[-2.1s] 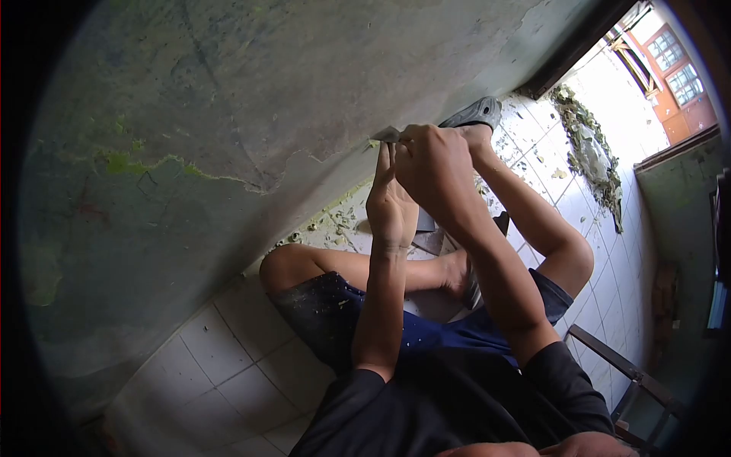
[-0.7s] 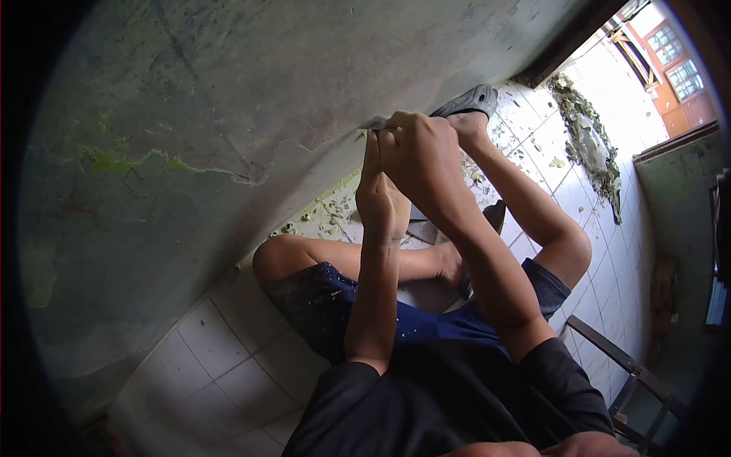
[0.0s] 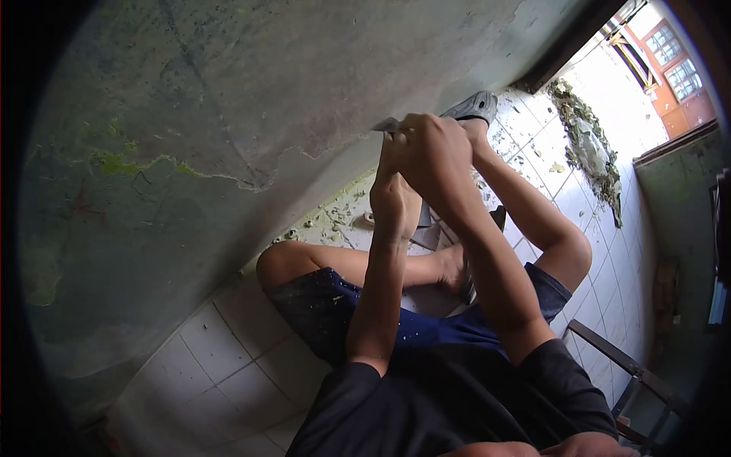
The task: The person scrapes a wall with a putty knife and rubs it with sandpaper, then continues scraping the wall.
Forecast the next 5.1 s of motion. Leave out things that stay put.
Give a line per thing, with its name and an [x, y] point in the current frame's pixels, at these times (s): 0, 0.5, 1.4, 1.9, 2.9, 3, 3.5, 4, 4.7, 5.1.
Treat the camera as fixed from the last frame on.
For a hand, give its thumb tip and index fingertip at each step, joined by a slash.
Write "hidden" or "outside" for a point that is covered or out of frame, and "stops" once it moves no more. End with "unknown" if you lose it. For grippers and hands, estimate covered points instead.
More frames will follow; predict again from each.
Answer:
left hand: [395, 153]/[396, 128] [394, 157]/[397, 134] [394, 159]/[393, 134] [392, 164]/[401, 139] [388, 160]/[397, 140] [388, 159]/[397, 139] [390, 166]/[390, 140] [391, 167]/[390, 142] [390, 167]/[396, 142] [389, 167]/[398, 142]
right hand: [403, 131]/[411, 132] [399, 142]/[408, 145] [399, 140]/[405, 142] [393, 143]/[398, 146] [403, 146]/[405, 149] [397, 147]/[402, 150] [396, 146]/[402, 150] [403, 147]/[408, 151] [408, 149]/[412, 151] [410, 148]/[416, 155]

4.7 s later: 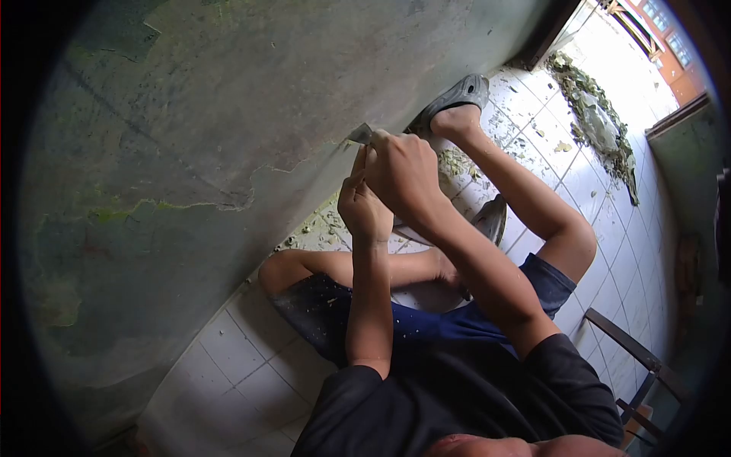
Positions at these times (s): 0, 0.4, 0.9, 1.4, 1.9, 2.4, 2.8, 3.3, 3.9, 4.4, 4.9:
left hand: [360, 173]/[368, 144] [360, 172]/[371, 144] [354, 174]/[365, 149] [351, 171]/[362, 147] [345, 176]/[362, 148] [347, 175]/[360, 151] [339, 176]/[357, 152] [340, 175]/[356, 153] [343, 173]/[360, 150] [341, 175]/[358, 156] [338, 174]/[355, 157]

